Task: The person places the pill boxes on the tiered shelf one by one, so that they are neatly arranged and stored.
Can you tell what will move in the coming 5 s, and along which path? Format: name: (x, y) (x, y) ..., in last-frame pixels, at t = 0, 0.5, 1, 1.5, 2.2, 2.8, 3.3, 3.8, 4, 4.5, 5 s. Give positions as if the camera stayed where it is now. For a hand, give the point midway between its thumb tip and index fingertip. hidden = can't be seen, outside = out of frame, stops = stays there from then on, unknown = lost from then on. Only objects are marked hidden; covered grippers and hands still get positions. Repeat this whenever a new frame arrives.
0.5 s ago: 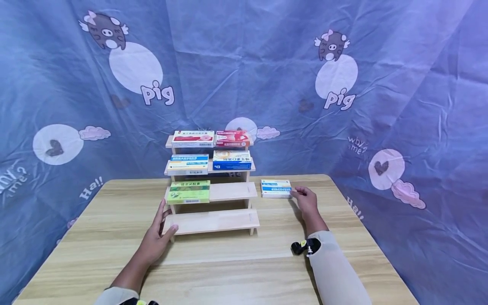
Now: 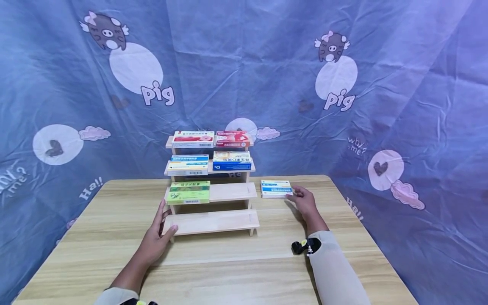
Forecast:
white and blue pill box: (277, 188) (276, 188) (276, 188) (276, 187) (279, 185) (282, 184) (285, 189) (288, 190) (286, 190) (270, 193) (255, 192)
right hand: (295, 192) (291, 192) (288, 190) (286, 189) (290, 188) (295, 187) (298, 193) (301, 196) (298, 196) (283, 198) (268, 197)

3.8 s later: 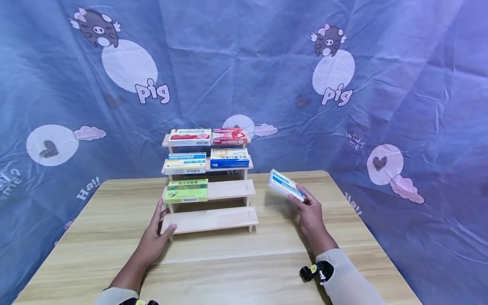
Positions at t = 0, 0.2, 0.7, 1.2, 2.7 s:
white and blue pill box: (287, 186) (284, 186) (268, 190) (254, 189) (233, 187)
right hand: (300, 192) (297, 192) (281, 194) (267, 193) (245, 189)

